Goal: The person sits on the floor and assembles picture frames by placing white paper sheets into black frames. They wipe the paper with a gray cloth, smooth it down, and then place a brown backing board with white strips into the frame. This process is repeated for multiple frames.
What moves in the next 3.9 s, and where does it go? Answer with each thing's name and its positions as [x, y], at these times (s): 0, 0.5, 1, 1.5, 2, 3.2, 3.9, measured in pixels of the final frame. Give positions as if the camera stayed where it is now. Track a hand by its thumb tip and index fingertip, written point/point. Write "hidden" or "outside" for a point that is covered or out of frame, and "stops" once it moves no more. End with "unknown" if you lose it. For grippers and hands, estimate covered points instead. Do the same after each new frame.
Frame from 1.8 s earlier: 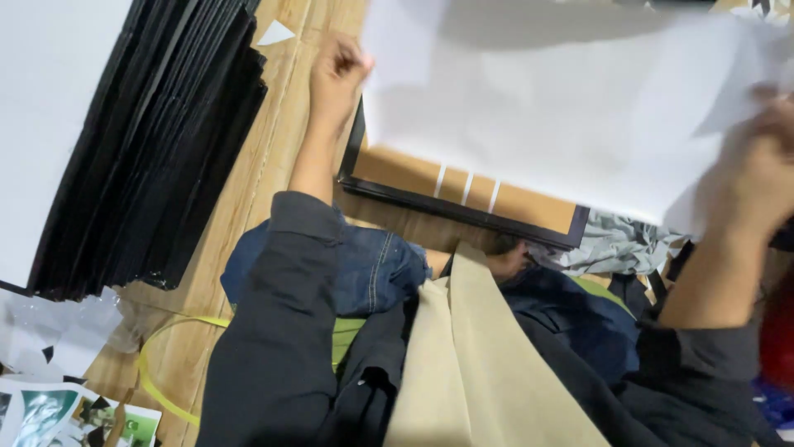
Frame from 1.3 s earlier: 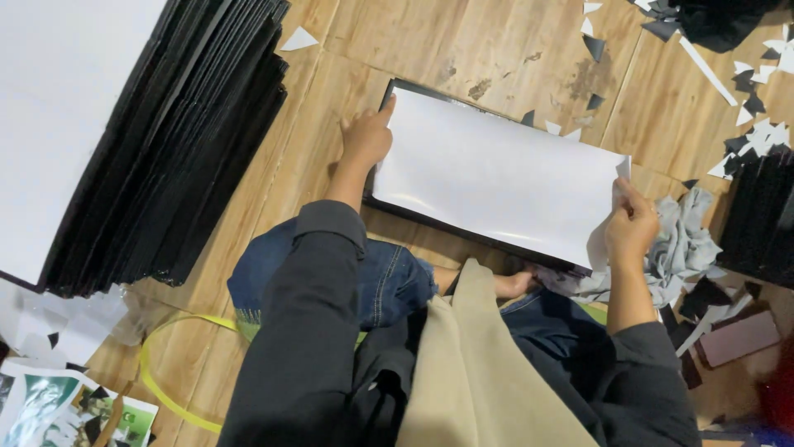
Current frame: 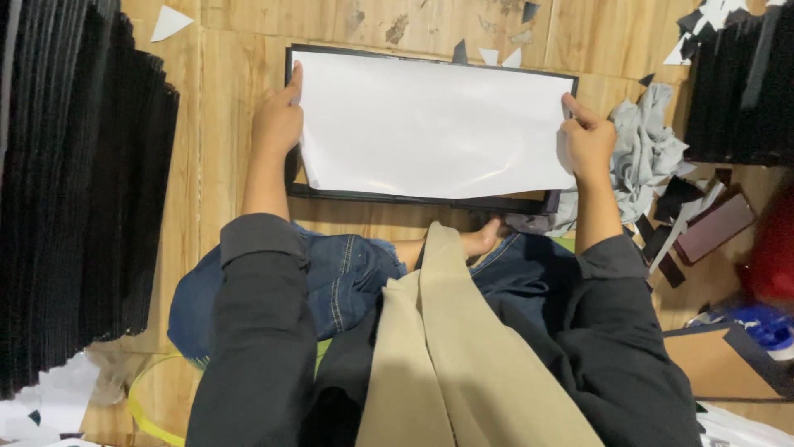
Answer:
white paper sheet: [434, 127] [433, 124] [436, 130] [412, 126] stops
gray cloth: [643, 151] [643, 151] [643, 151] [643, 151] [626, 163] [511, 158] [473, 141]
left hand: [279, 110]/[298, 64] [289, 111]/[296, 63] [395, 81]/[398, 51] [303, 93]/[290, 62] [293, 92]/[276, 62] [284, 86]/[265, 59] [289, 87]/[270, 65]
right hand: [569, 128]/[569, 99] [572, 127]/[567, 99] [399, 103]/[408, 56] [531, 122]/[552, 91] [636, 167]/[672, 166] [487, 164]/[497, 133] [440, 109]/[430, 85]

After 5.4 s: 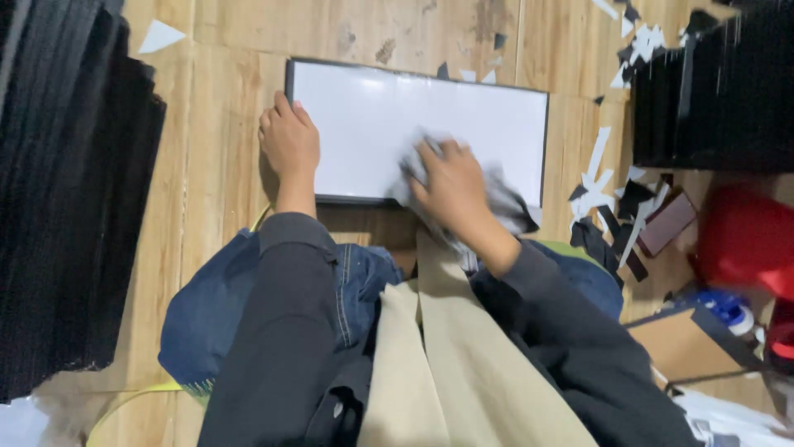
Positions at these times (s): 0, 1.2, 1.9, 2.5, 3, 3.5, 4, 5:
gray cloth: [465, 199] [428, 140] [469, 121] [533, 178] [606, 157] [593, 152] stops
black-edged brown board with white strips: hidden hidden hidden hidden hidden outside [686, 132] [432, 178]
left hand: [294, 104]/[280, 96] [244, 102]/[249, 86] [302, 100]/[289, 69] [304, 98]/[293, 69] [289, 98]/[276, 69] [293, 98]/[277, 76] [294, 99]/[280, 81] [329, 116]/[273, 70]
right hand: [414, 185]/[416, 153] [331, 157]/[328, 119] [400, 76]/[412, 46] [559, 131]/[556, 148] [676, 124]/[717, 118] outside [792, 160]/outside [521, 159]/[561, 142]

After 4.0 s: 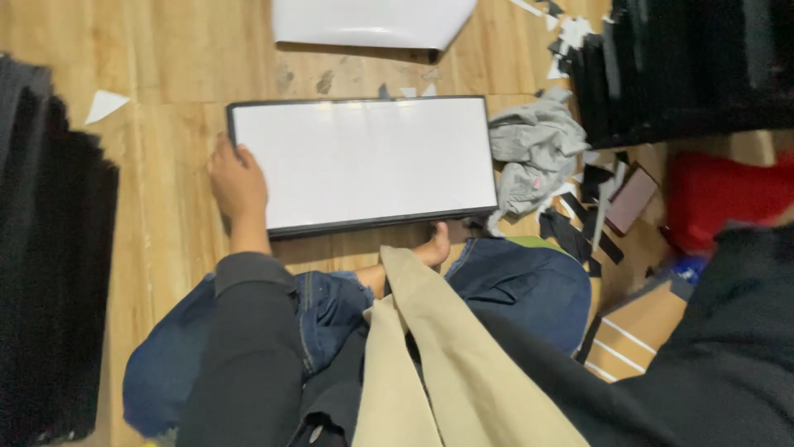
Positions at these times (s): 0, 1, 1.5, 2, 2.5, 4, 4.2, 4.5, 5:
black-edged brown board with white strips: [626, 113] [390, 199] [370, 169] [365, 174] [373, 226] stops
white paper sheet: [370, 22] [370, 22] [370, 22] [373, 12] outside [493, 139] [446, 109] [379, 177] [369, 154]
left hand: [238, 149]/[223, 134] [273, 159]/[212, 126] [239, 122]/[216, 116] [239, 127]/[215, 116] [295, 129]/[270, 98] [278, 130]/[264, 140] [236, 122]/[212, 137] [233, 165]/[245, 156] [221, 167]/[233, 126]
right hand: [702, 128]/[711, 95] [463, 168]/[498, 146] [441, 146]/[477, 127] [426, 72]/[460, 32] [413, 50]/[401, 45] [624, 142]/[625, 134] [627, 88]/[608, 94] [502, 151]/[498, 140] [479, 128]/[474, 118]

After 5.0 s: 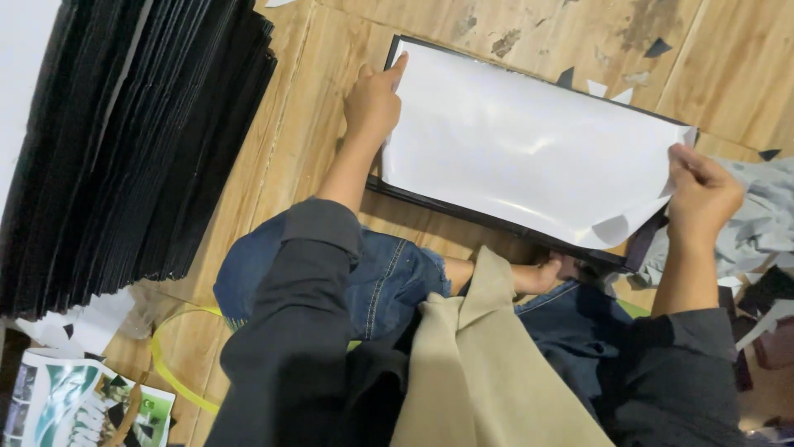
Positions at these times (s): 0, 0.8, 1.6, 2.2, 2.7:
left hand: [372, 96]/[401, 54] [381, 91]/[399, 59] [380, 92]/[400, 61] [380, 90]/[402, 62] [425, 137]/[440, 64]
right hand: [676, 164]/[678, 149] [674, 165]/[676, 149] [676, 169]/[681, 150] [669, 172]/[674, 149] [647, 238]/[707, 185]

